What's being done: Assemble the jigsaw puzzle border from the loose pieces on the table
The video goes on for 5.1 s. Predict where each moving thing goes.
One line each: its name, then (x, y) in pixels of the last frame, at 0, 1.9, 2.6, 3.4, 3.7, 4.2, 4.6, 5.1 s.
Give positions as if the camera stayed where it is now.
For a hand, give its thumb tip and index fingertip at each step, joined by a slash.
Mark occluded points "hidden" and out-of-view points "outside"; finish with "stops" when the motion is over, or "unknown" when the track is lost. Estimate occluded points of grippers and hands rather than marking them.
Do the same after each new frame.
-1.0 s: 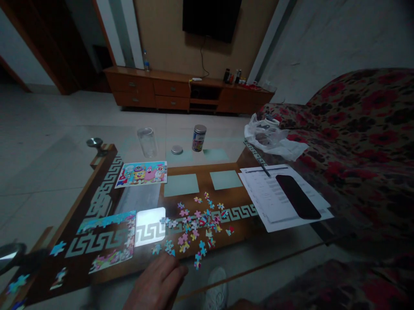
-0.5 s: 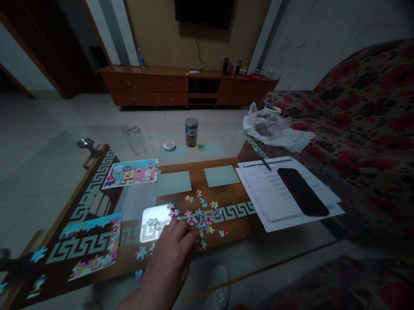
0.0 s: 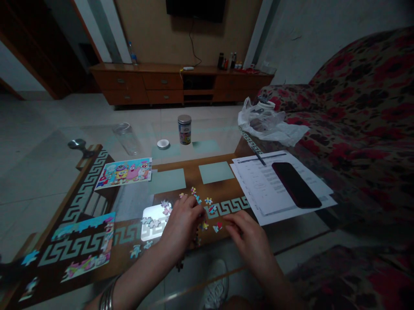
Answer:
pale pastel jigsaw edge piece: hidden hidden (183, 230) outside (49, 297) (48, 278) (50, 277) (51, 276)
right hand: (231, 225)/(222, 221) (193, 232)/(188, 233) (185, 232)/(185, 232) outside/(54, 303) (58, 294)/(68, 274) (75, 288)/(56, 286) (76, 286)/(59, 284) (77, 286)/(60, 284)

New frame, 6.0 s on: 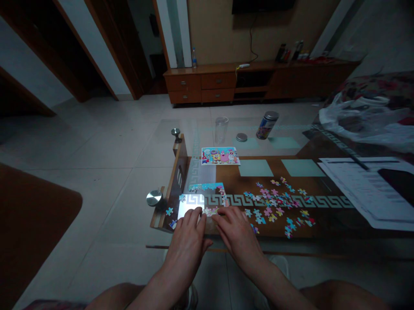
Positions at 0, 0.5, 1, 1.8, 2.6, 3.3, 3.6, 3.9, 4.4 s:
left hand: (204, 238)/(207, 216) (203, 234)/(210, 217) (191, 226)/(200, 213) (191, 226)/(199, 218) (180, 219)/(186, 211) (191, 217)/(195, 214) (191, 216)/(197, 214) (194, 216)/(199, 209) (194, 217)/(200, 210)

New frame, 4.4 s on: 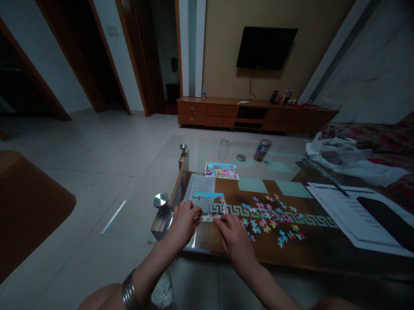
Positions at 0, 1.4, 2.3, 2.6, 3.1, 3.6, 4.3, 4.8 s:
left hand: (196, 220)/(202, 214) (190, 230)/(201, 217) (193, 225)/(200, 208) (193, 225)/(200, 210) (194, 226)/(202, 213) (193, 225)/(201, 214) (167, 217)/(173, 212) (177, 224)/(179, 223)
right hand: (224, 230)/(213, 222) (223, 229)/(213, 223) (229, 226)/(219, 214) (241, 221)/(230, 207) (239, 225)/(227, 212) (238, 226)/(226, 213) (246, 219)/(235, 212) (245, 222)/(234, 219)

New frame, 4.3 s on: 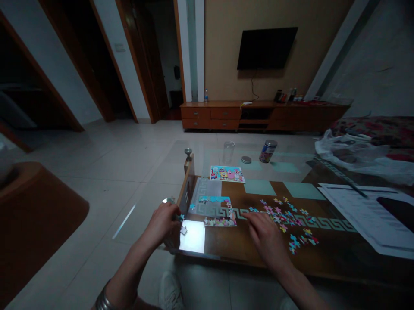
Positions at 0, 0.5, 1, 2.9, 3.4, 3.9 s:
left hand: (173, 222)/(179, 217) (183, 229)/(186, 228) (179, 227)/(182, 222) (197, 244)/(203, 228) (197, 240)/(202, 237) (206, 246)/(205, 251)
right hand: (253, 224)/(242, 217) (252, 226)/(241, 223) (251, 228)/(240, 226) (230, 245)/(227, 251) (225, 260)/(227, 265) (227, 271)/(229, 274)

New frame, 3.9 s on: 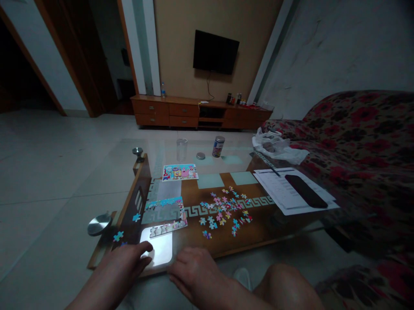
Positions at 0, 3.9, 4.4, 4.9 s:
right hand: (173, 279)/(176, 280) (262, 198)/(253, 191) (262, 203)/(252, 198) (257, 202)/(248, 198)

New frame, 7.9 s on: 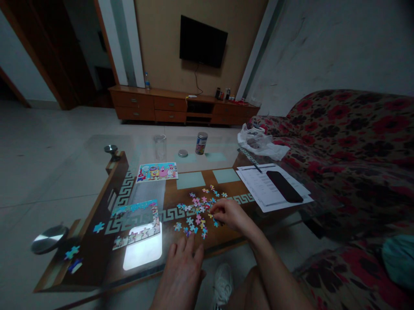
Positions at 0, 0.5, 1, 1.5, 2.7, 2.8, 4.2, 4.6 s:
left hand: (195, 267)/(203, 247) (200, 267)/(203, 246) (201, 263)/(202, 248) (204, 272)/(204, 251) (198, 271)/(205, 254) (200, 271)/(205, 256) (198, 276)/(203, 258) (197, 274)/(203, 258)
right hand: (215, 217)/(210, 215) (204, 226)/(204, 221) (207, 224)/(204, 218) (213, 208)/(207, 207) (207, 212)/(200, 210) stops

